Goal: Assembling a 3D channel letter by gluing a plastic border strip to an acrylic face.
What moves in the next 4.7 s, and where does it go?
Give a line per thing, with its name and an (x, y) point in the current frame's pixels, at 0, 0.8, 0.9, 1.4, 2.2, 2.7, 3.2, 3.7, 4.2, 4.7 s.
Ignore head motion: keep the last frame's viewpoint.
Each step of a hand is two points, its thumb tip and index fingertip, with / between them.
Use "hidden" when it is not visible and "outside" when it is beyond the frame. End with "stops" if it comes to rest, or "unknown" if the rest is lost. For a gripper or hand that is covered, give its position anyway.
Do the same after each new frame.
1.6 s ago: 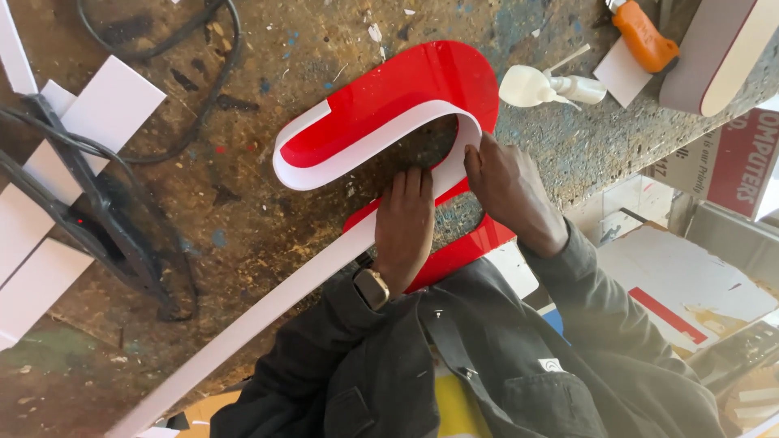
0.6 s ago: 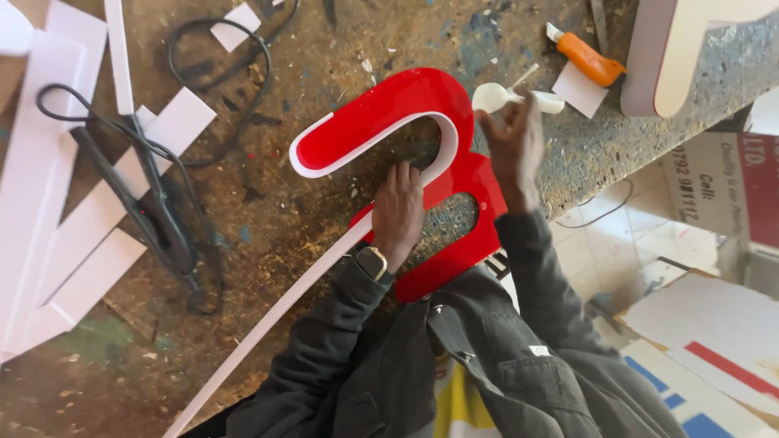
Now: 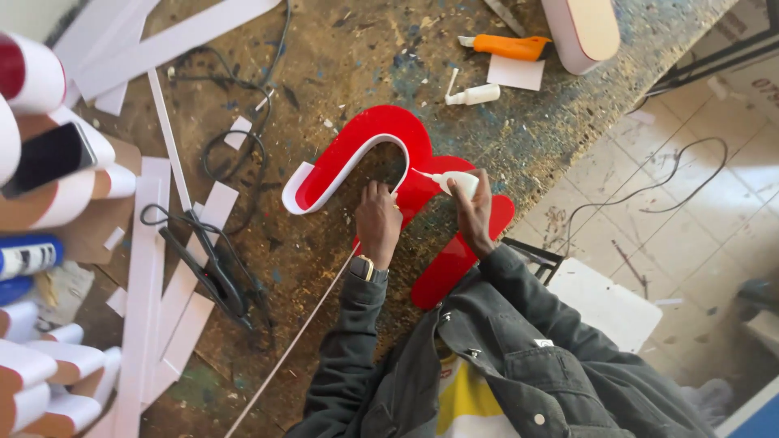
white glue bottle with pointed nozzle: (459, 184) (446, 189) (445, 192) (438, 201) (454, 176) (431, 111) (427, 101) stops
small white spray bottle with thin spout: (478, 94) (478, 94) (478, 94) (478, 94) (478, 94) (478, 94) (471, 101) (459, 194) (452, 149) (468, 126)
right hand: (447, 179)/(457, 175) (436, 186)/(446, 184) (434, 188)/(445, 187) (424, 199)/(435, 198) (441, 172)/(450, 175) (427, 121)/(447, 96) (468, 107)/(470, 95) (457, 186)/(451, 200) (452, 150)/(462, 141) (408, 158)/(435, 172)

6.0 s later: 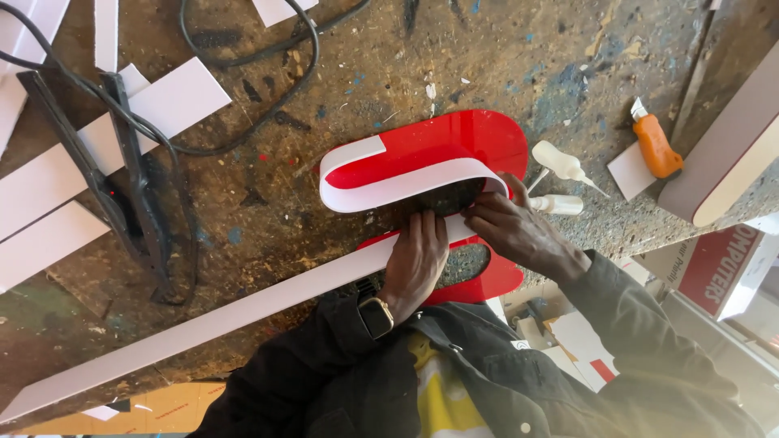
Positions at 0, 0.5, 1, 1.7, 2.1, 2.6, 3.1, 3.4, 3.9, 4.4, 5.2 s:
red acrylic letter m face: (493, 164) (493, 169) (491, 160) (500, 166) (499, 168) (498, 166) (500, 166) (500, 165) (511, 179) (481, 237) (478, 233)
long white plastic border strip: (377, 255) (375, 255) (376, 255) (373, 256) (351, 265) (352, 263) (352, 264) (353, 264) (351, 263) (344, 254) (336, 257)
white glue bottle with pointed nozzle: (559, 162) (559, 162) (559, 162) (559, 162) (559, 162) (559, 162) (559, 162) (559, 162) (559, 162) (559, 162) (478, 287)
left hand: (441, 242)/(432, 229) (439, 241)/(432, 232) (439, 236)/(431, 229) (435, 240)/(433, 231) (406, 245)/(405, 238) (408, 243)/(406, 233) (411, 244)/(407, 235) (410, 243)/(405, 232) (411, 243)/(407, 235) (402, 240)/(401, 233) (398, 240)/(400, 229)
right hand: (467, 226)/(471, 227) (468, 229)/(472, 213) (472, 222)/(474, 214) (470, 227)/(461, 224) (462, 234)/(457, 234) (466, 232)/(461, 233) (469, 229)/(461, 225) (471, 229)/(461, 226) (466, 224)/(460, 220) (552, 188)/(617, 177) (464, 295)/(473, 278)

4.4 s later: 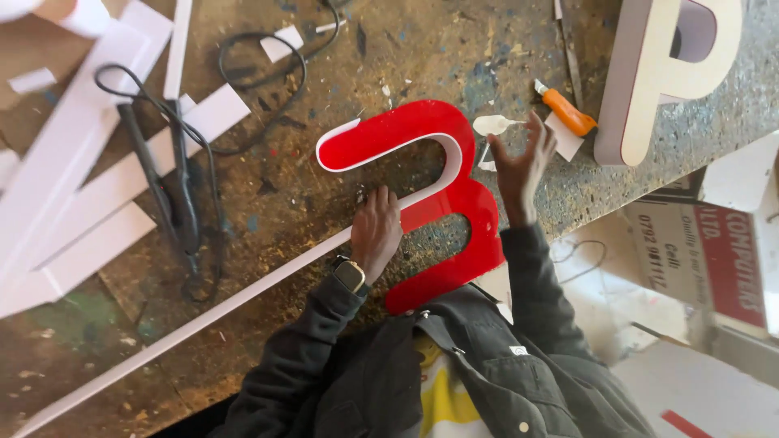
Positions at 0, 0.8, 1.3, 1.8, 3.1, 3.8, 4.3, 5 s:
white glue bottle with pointed nozzle: (492, 124) (460, 233) (438, 226) (446, 222) (425, 227) (515, 129) (508, 113) (508, 113)
small white spray bottle with thin spout: (491, 165) (491, 165) (491, 165) (491, 165) (491, 165) (491, 165) (486, 178) (450, 232)
right hand: (489, 134)/(531, 115) (445, 232)/(453, 228) (424, 227)/(436, 225) (434, 222)/(443, 222) (411, 232)/(424, 229) (511, 135)/(533, 119) (491, 194)/(490, 177) (454, 236)/(448, 239)

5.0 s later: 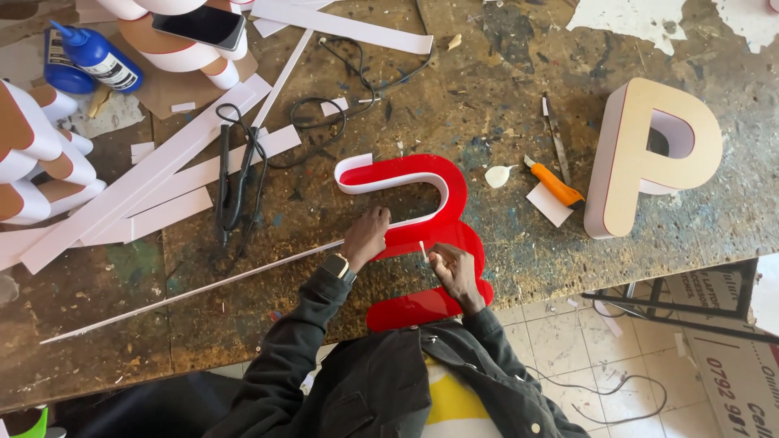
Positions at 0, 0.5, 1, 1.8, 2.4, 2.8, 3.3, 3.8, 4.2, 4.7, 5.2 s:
red acrylic letter m face: (432, 232) (429, 233) (424, 233) (400, 223) (401, 208) (393, 210) (399, 209) (397, 209) (396, 210) (386, 217) (388, 223)
long white plastic border strip: (338, 243) (339, 242) (339, 241) (340, 245) (319, 255) (315, 258) (322, 264) (320, 263) stops
small white spray bottle with thin spout: (433, 260) (457, 245) (503, 200) stops
left hand: (376, 235)/(385, 225) (376, 236)/(385, 224) (378, 233)/(384, 218) (370, 228)/(372, 211) (353, 242)/(353, 230) (351, 237)/(351, 232) (354, 238)/(351, 231) (354, 236)/(351, 230) (357, 240)/(353, 232) (355, 237)/(351, 231) (353, 245)/(348, 235)
right hand: (428, 252)/(427, 262) (446, 241)/(445, 239) (447, 251)/(460, 230) (396, 216)/(395, 205) (395, 205)/(400, 213) (391, 206)/(395, 212) (400, 204)/(404, 207) (396, 202)/(396, 206) (396, 201)/(395, 205) (383, 206)/(380, 209) (394, 210)/(385, 214)

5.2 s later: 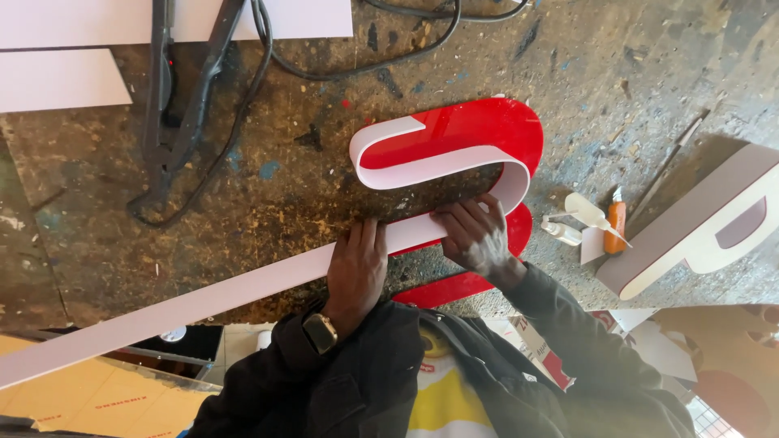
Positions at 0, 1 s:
red acrylic letter m face: (441, 241) (482, 232)
right hand: (456, 227)/(441, 221) (523, 273)/(536, 265)

